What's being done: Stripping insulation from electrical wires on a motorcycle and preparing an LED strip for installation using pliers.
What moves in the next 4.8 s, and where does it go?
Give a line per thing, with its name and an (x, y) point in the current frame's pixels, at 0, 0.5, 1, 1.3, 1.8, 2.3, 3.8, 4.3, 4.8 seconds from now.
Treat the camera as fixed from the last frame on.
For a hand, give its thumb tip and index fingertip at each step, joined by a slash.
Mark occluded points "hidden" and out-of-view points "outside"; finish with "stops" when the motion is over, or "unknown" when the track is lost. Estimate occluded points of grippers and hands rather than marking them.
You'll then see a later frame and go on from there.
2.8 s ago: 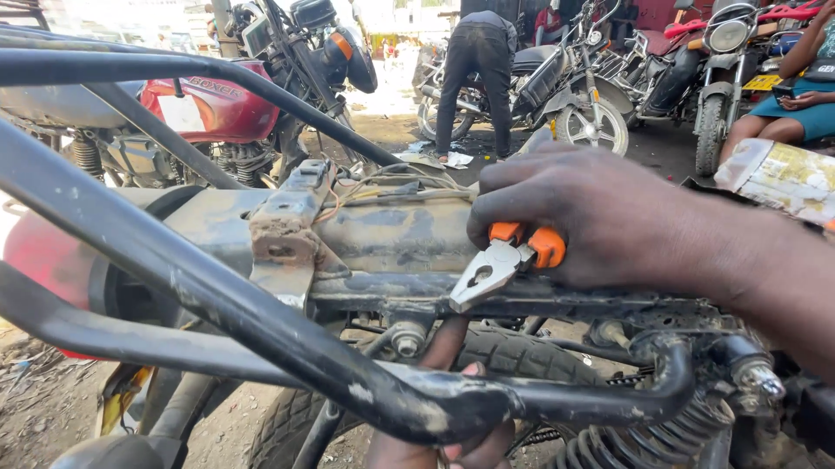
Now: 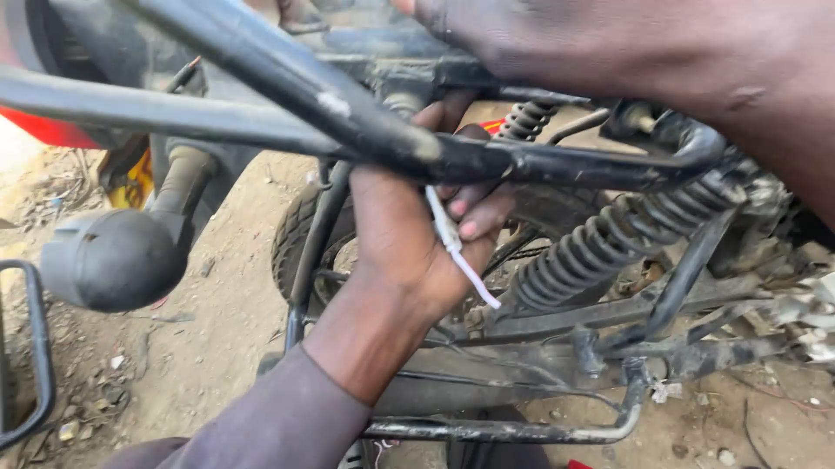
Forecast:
white LED strip module with short leads: (442, 218) (425, 224) (420, 221) (423, 231) (401, 263) (409, 253) hidden hidden hidden
thin white and purple wire pair: hidden hidden hidden hidden hidden hidden (488, 28) (482, 30) (538, 25)
left hand: (438, 119)/(455, 118) (434, 146)/(422, 198) (440, 152)/(427, 191) (446, 142)/(432, 191) (417, 162)/(456, 107) (431, 141)/(472, 96) unknown

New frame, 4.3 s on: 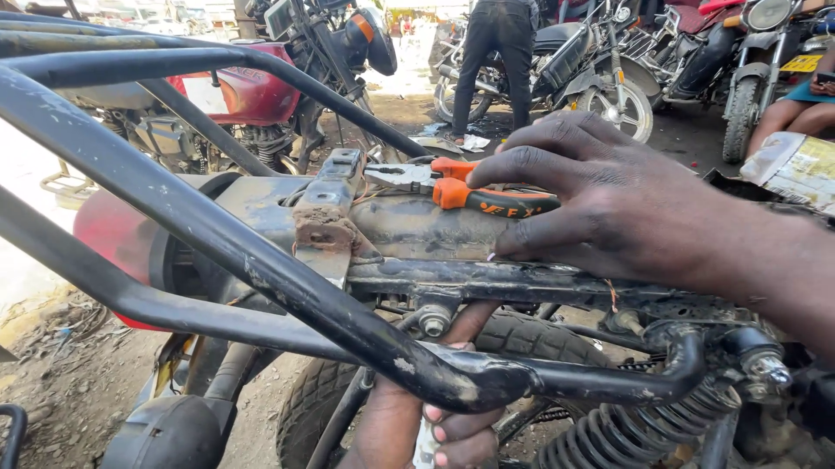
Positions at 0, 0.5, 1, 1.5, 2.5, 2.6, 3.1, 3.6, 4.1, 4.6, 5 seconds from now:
orange-handled pliers: (441, 181) (441, 181) (441, 181) (441, 181) (441, 181) (441, 181) (441, 181) (441, 181) (441, 181) (443, 170) outside
thin white and purple wire pair: (493, 257) (533, 253) hidden hidden hidden hidden (519, 261) (535, 258) stops
right hand: (516, 259)/(499, 252) (549, 255)/(546, 236) (539, 257)/(541, 237) (540, 262)/(534, 243) (546, 272)/(540, 263) (548, 273)/(547, 267) (552, 269)/(564, 269) (539, 260)/(552, 255) (580, 181)/(549, 170) (527, 202)/(482, 206) (629, 54)/(603, 63)

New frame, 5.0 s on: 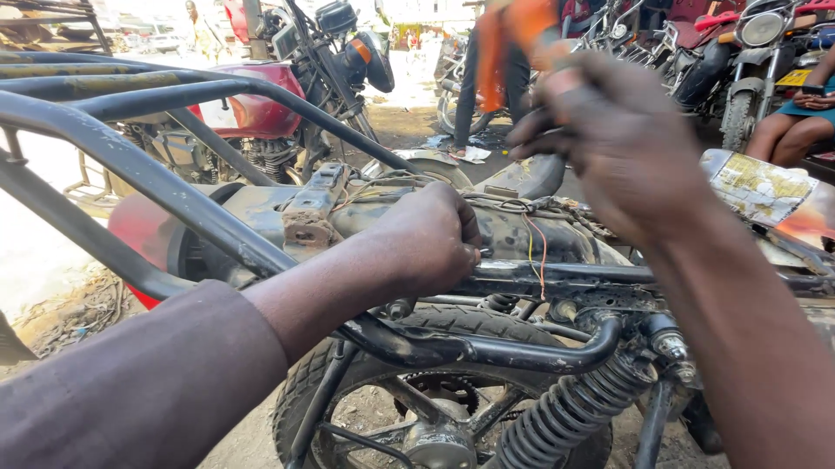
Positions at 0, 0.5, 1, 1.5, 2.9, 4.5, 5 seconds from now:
orange-handled pliers: (515, 26) (723, 145) (600, 235) (537, 258) (507, 263) (632, 190) (578, 198)
thin white and purple wire pair: (484, 251) (480, 251) (478, 247) hidden hidden (465, 236) (465, 236)
left hand: (468, 256)/(476, 269) (462, 250)/(470, 263) (467, 246)/(467, 259) (460, 253)/(467, 260) (461, 250)/(448, 238) (393, 154)/(376, 152) (404, 60)/(391, 83)
right hand: (540, 96)/(527, 101) (830, 220)/(756, 234) (600, 300)/(581, 327) (564, 309)/(597, 312) (521, 292)/(560, 312) (612, 230)/(610, 207) (585, 216)/(600, 217)

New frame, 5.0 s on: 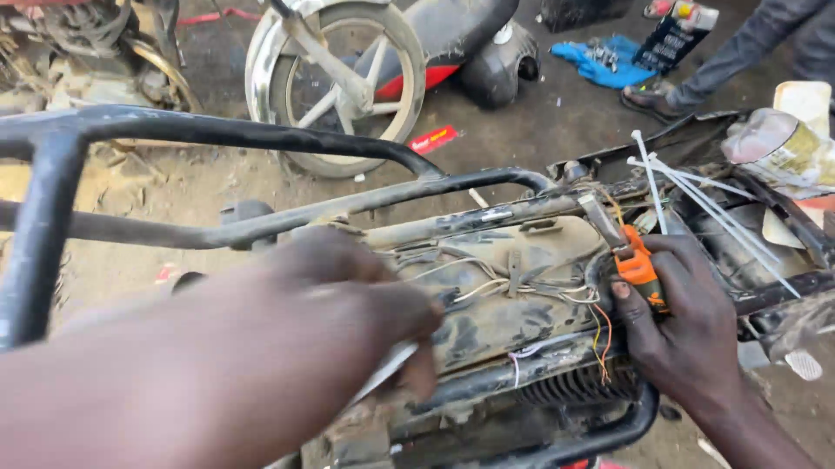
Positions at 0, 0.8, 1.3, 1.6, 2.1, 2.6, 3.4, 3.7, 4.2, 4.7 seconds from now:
orange-handled pliers: (631, 258) (626, 258) (627, 264) (628, 261) (640, 261) (632, 265) (632, 376) (595, 379) (591, 373) (589, 369)
white LED strip module with short leads: (389, 369) (407, 313) (414, 295) stops
thin white and purple wire pair: (519, 358) (519, 358) (519, 358) (519, 358) (519, 358) (519, 358) (550, 355) (528, 355) hidden hidden
left hand: (468, 254)/(463, 325) (472, 272)/(460, 284) (501, 213)/(450, 254) (495, 213)/(457, 241) (494, 213)/(482, 218) (520, 217)/(466, 229) (537, 377)/(544, 394) (526, 382)/(530, 361) (551, 372)/(556, 357) (552, 366)/(559, 352)
right hand: (629, 263)/(638, 247) (615, 276)/(627, 266) (619, 282)/(634, 271) (619, 280)/(629, 272) (633, 282)/(638, 259) (624, 284)/(632, 269) (640, 419)/(612, 415) (618, 426)/(604, 414) (606, 428)/(584, 352) (597, 410)/(591, 389)

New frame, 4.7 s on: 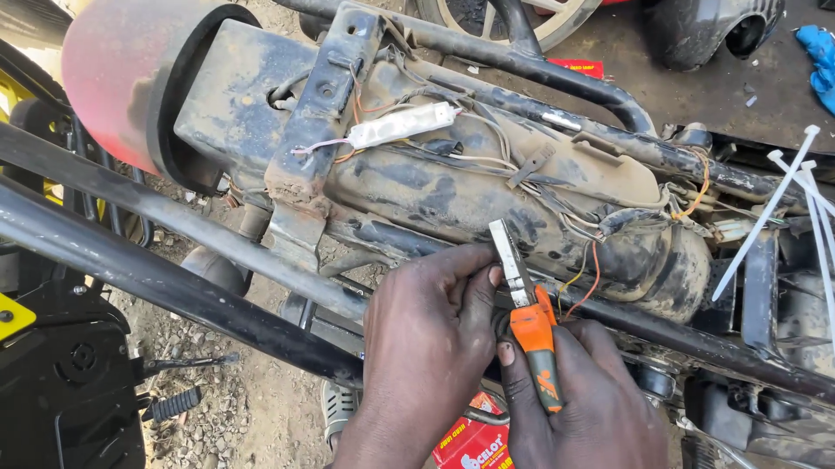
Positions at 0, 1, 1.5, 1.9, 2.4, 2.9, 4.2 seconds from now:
orange-handled pliers: (530, 317) (522, 298) (528, 295) (537, 304) (572, 307) (534, 314) (530, 308)
left hand: (487, 278)/(507, 276) (496, 268)/(515, 275) (488, 266)/(501, 293) (484, 258)/(487, 290) (489, 252)/(501, 285) (479, 270)/(501, 290) (491, 272)/(512, 281)
right hand: (507, 349)/(519, 335) (512, 345)/(526, 368) (519, 334)/(548, 377) (510, 339)/(552, 391) (541, 341)/(529, 382) (509, 361)/(539, 296) (506, 341)/(531, 334)

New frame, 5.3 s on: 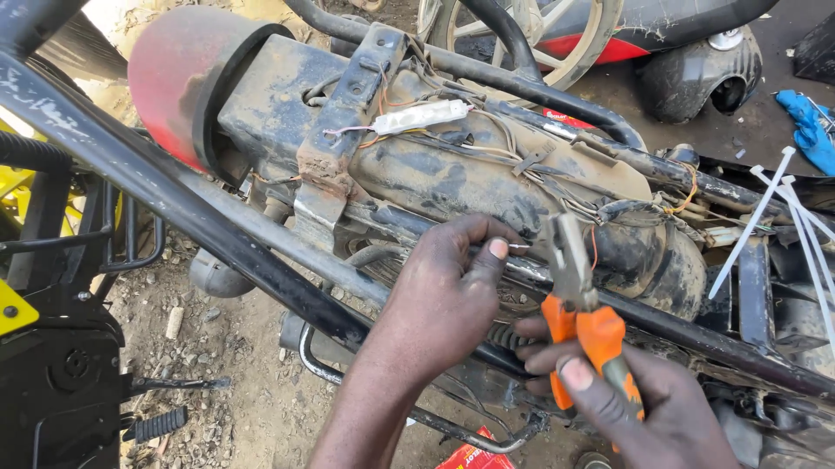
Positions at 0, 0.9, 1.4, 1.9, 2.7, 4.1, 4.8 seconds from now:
orange-handled pliers: (582, 315) (565, 313) (552, 320) (525, 296) (525, 288) (547, 283) (527, 301)
thin white and purple wire pair: (517, 246) (499, 249) (509, 248) (502, 252) (500, 252) (507, 242) hidden
left hand: (499, 243)/(517, 256) (481, 261)/(516, 249) (495, 256)/(504, 256) (495, 257)/(520, 250) (493, 255)/(516, 254) (487, 254)/(502, 256) (487, 256)/(501, 264)
right hand: (564, 361)/(527, 371) (552, 353)/(544, 320) (536, 357)/(533, 370) (494, 341)/(529, 303) (493, 350)/(537, 317) (545, 363)/(518, 352) (514, 384)/(522, 352)

